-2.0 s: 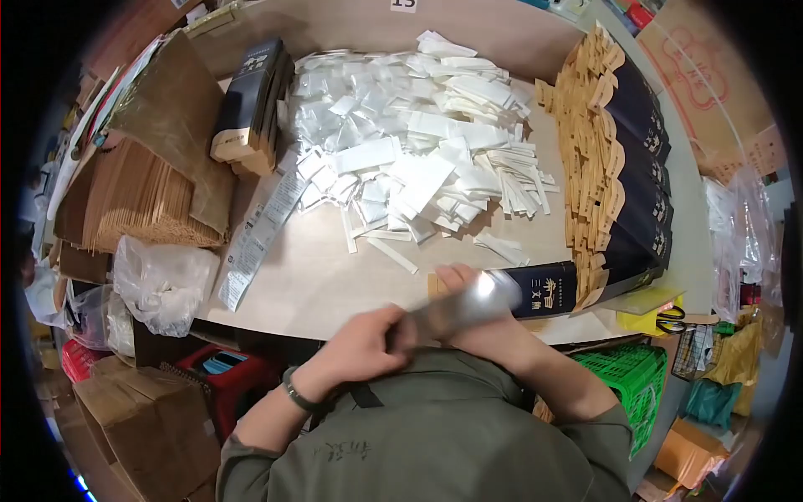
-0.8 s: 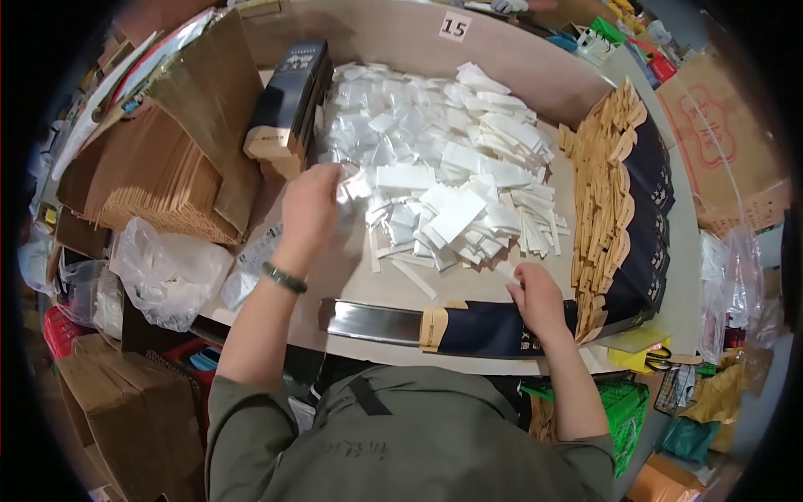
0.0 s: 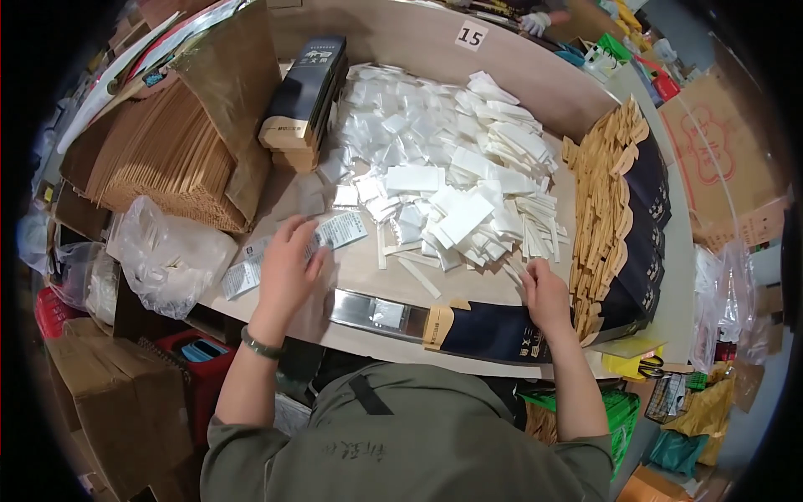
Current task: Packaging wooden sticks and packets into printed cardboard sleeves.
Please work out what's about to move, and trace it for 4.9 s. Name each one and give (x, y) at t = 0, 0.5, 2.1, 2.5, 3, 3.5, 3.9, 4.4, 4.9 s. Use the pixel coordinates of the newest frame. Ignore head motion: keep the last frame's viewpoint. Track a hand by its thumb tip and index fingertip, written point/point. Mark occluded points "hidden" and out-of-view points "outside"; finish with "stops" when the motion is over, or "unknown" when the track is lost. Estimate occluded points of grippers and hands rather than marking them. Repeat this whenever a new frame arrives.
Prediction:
metal scoop: (384, 316) (384, 316) (384, 316) (429, 319) (452, 319) (396, 328) (377, 313) stops
navy printed sleeve: (494, 333) (494, 333) (496, 346) (562, 316) hidden hidden hidden hidden hidden
navy printed sleeve: hidden hidden (520, 321) (522, 323) (526, 327) (503, 328) (490, 334) stops
small clear packet: hidden hidden hidden hidden hidden hidden hidden (332, 194) (371, 309)
white napkin packet: hidden (504, 254) (409, 303) hidden hidden hidden hidden hidden hidden
thin white packet: (518, 265) (497, 275) hidden hidden hidden hidden hidden hidden hidden
thin white packet: hidden hidden hidden hidden hidden (497, 283) (489, 282) (457, 291) (420, 301)
left hand: (321, 251)/(315, 227) (191, 155)/(189, 162) (385, 305)/(389, 296) (377, 325)/(375, 298) (400, 362)/(406, 331) (380, 347)/(390, 300) (330, 212)/(328, 185) (330, 204)/(328, 188) (347, 296)/(343, 263)
right hand: (524, 278)/(531, 275) (509, 276)/(510, 268) (426, 344)/(430, 322) (494, 308)/(495, 309) (444, 340)/(460, 325) (422, 325)/(425, 325) (496, 293)/(502, 288) (419, 188)/(418, 189) (415, 274)/(412, 259)

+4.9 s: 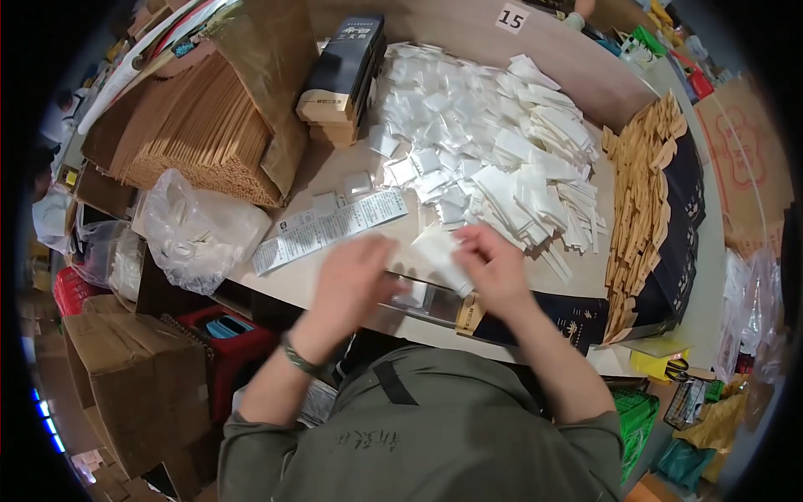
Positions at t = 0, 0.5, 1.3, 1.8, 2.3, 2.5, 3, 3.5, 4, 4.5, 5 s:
metal scoop: (414, 296) (414, 296) (414, 296) (414, 296) (454, 262) (539, 339) (444, 316) (436, 309) stops
navy printed sleeve: (533, 325) (545, 328) (533, 328) (523, 337) (667, 273) hidden hidden hidden hidden hidden hidden
navy printed sleeve: hidden hidden hidden (556, 318) (556, 318) (564, 318) (549, 318) (533, 327) stops
pair of wooden sticks: hidden hidden (351, 295) (427, 289) hidden hidden hidden hidden hidden hidden hidden
small clear packet: hidden hidden hidden hidden hidden hidden hidden hidden (354, 170) (408, 302) (413, 300)
white napkin packet: (443, 259) (418, 299) (418, 299) (433, 295) hidden hidden hidden hidden hidden hidden hidden
white napkin packet: hidden hidden hidden hidden hidden hidden hidden hidden hidden (531, 202) (438, 250)
thin white packet: (460, 288) (418, 297) (418, 297) hidden hidden hidden hidden hidden hidden hidden hidden
thin white packet: hidden hidden hidden hidden hidden hidden (552, 267) (543, 260) (533, 262) hidden hidden
left hand: (385, 279)/(382, 244) (212, 129)/(210, 122) (296, 277)/(298, 278) (415, 293)/(415, 282) (418, 313)/(402, 292) (470, 368)/(477, 335) (405, 336)/(407, 289) (328, 210)/(316, 195) (348, 194)/(332, 182) (385, 286)/(393, 270) (213, 125)/(213, 122)
right hand: (456, 260)/(454, 244) (473, 315)/(477, 298) (460, 340)/(467, 316) (455, 335)/(464, 308) (603, 269)/(611, 266) (516, 345)/(522, 307) (478, 306)/(487, 310) (545, 273)/(554, 269) (539, 267)/(538, 262) (541, 212)/(540, 210) (466, 262)/(472, 257)

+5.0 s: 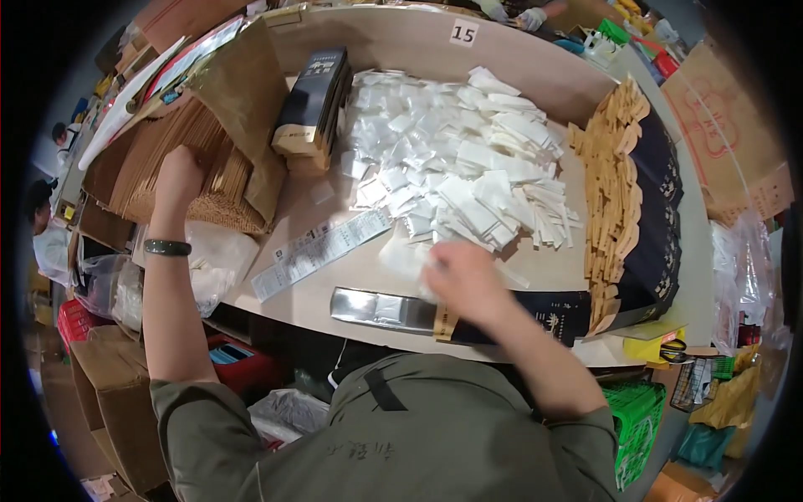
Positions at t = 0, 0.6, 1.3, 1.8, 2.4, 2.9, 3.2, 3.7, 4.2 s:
metal scoop: (386, 311) (386, 311) (386, 311) (392, 300) (416, 305) (495, 330) (420, 285) (385, 315) (385, 315)
navy printed sleeve: hidden hidden (531, 309) (531, 309) (531, 309) (535, 311) (535, 313) (525, 320) (507, 324)
pair of wooden sticks: hidden (284, 298) (426, 318) hidden hidden hidden hidden hidden hidden
white napkin packet: (408, 260) (393, 308) hidden hidden hidden hidden hidden hidden hidden
thin white packet: hidden (393, 317) (388, 310) (385, 306) (402, 303) hidden hidden hidden hidden
left hand: (199, 163)/(199, 161) (268, 292)/(272, 288) (421, 316)/(421, 301) (373, 298)/(364, 298) (411, 317)/(409, 282) (446, 371)/(452, 340) (398, 328)/(388, 300) (399, 302)/(404, 264) (362, 205)/(359, 204)
right hand: (435, 268)/(442, 263) (430, 334)/(437, 310) (430, 340)/(433, 309) (429, 339)/(435, 312) (437, 339)/(434, 316) (506, 338)/(508, 310) (457, 320)/(474, 320) (461, 305)/(466, 305) (527, 245)/(528, 242)

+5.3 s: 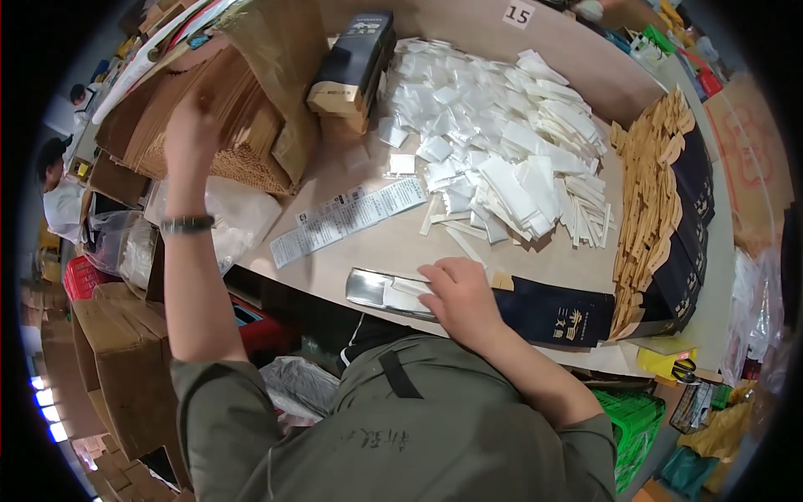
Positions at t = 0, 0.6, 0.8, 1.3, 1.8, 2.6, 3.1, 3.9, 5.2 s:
metal scoop: (391, 294) (391, 294) (391, 294) (451, 265) (480, 292) (426, 284) stops
navy printed sleeve: (536, 314) (531, 322) (529, 324) (634, 280) hidden hidden hidden hidden hidden
navy printed sleeve: hidden (567, 304) (567, 304) (567, 304) (568, 309) (525, 314) (525, 314) (525, 314) (535, 332)
small clear packet: hidden hidden hidden hidden hidden hidden (434, 142) (420, 285) hidden
white napkin packet: hidden hidden hidden hidden hidden hidden hidden (488, 220) (429, 269)
left hand: (202, 114)/(199, 109) (379, 292)/(376, 287) (402, 277)/(400, 265) (404, 293)/(399, 274) (441, 330)/(443, 302) (423, 170)/(424, 143) (434, 153)/(429, 142) (257, 139)/(247, 117) (354, 254)/(346, 252)
right hand: (429, 301)/(430, 288) (457, 332)/(467, 311) (456, 325)/(467, 302) (546, 279)/(554, 275) (479, 313)/(498, 301) (592, 224)/(605, 216) (577, 210)/(579, 212) (497, 236)/(502, 233) (467, 322)/(479, 304)

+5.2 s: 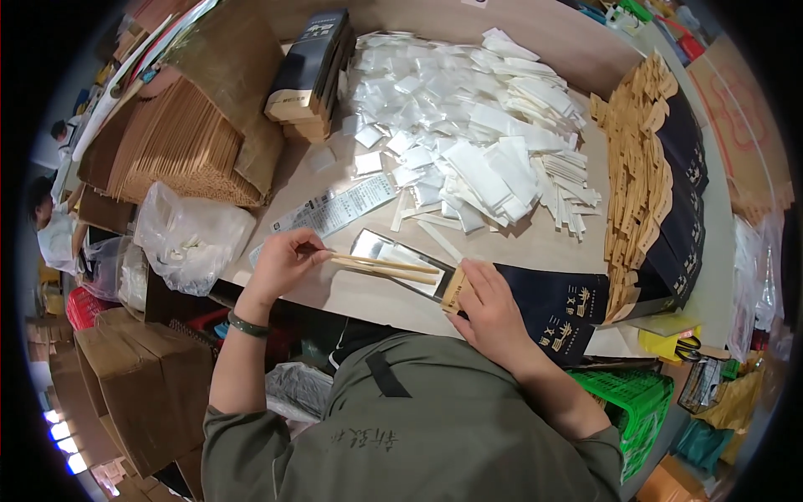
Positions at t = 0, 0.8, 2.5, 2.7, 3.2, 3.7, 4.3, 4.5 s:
metal scoop: (401, 264) (401, 294) (394, 290) stops
navy printed sleeve: (527, 320) (536, 305) hidden hidden hidden hidden hidden hidden
navy printed sleeve: (556, 290) (556, 290) (556, 290) (556, 290) (556, 290) (556, 290) (514, 314) (522, 317)
pair of wooden sticks: hidden hidden hidden hidden hidden hidden (416, 289) (414, 273)
small clear packet: hidden hidden (362, 146) (404, 289) (392, 289) hidden hidden hidden
white napkin packet: hidden hidden hidden (509, 175) (467, 218) (389, 290) (417, 282) hidden
left hand: (333, 256)/(326, 255) (389, 299)/(389, 274) (359, 168)/(359, 159) (387, 287)/(391, 277) (188, 130)/(185, 120) (173, 128)/(169, 129) (399, 292)/(398, 284) (403, 280)/(402, 270)
right hand: (454, 316)/(463, 297) (441, 311)/(448, 302) (571, 208)/(573, 208) (535, 191)/(536, 187) (490, 222)/(490, 218) (409, 300)/(410, 289) (436, 321)/(442, 296) (441, 315)/(447, 289)

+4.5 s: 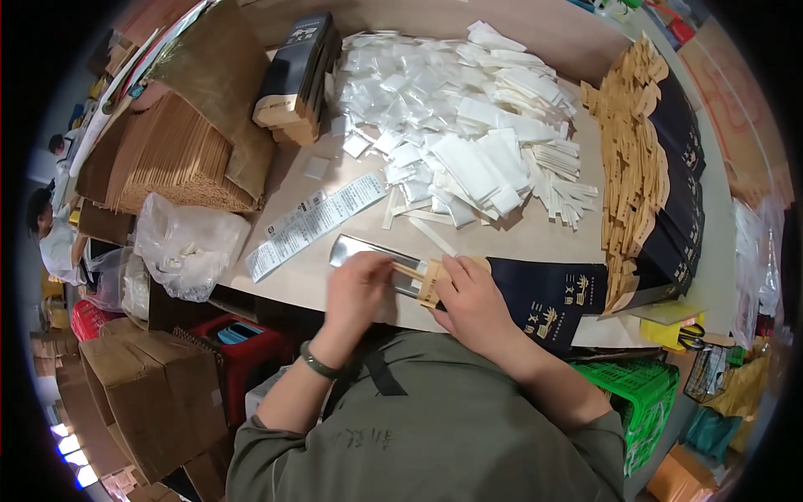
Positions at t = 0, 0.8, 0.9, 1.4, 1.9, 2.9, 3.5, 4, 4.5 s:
metal scoop: (386, 267) (521, 331) (476, 287) (404, 290) (383, 270) (383, 270) (383, 270) (383, 270) (431, 251)
navy printed sleeve: (514, 311) (679, 197) (679, 197) (679, 197) (679, 197) (679, 197) (679, 197) (679, 197) hidden
navy printed sleeve: (550, 281) (552, 287) (553, 285) (526, 286) (521, 288) (521, 288) (534, 291) (522, 304) (671, 222)
thin white packet: hidden hidden hidden hidden (568, 212) (394, 274) (394, 280) hidden hidden
left hand: (397, 278)/(395, 268) (465, 349)/(467, 317) (432, 329)/(428, 303) (396, 318)/(400, 264) (326, 169)/(324, 154) (184, 153)/(188, 146) (303, 276)/(305, 272) (428, 286)/(427, 269) (413, 308)/(392, 285)
right hand: (436, 313)/(441, 286) (474, 315)/(487, 283) (462, 305)/(481, 285) (438, 283)/(445, 284) (565, 209)/(570, 209) (409, 282)/(415, 279) (459, 309)/(464, 287) (449, 309)/(452, 283) (623, 219)/(631, 211)

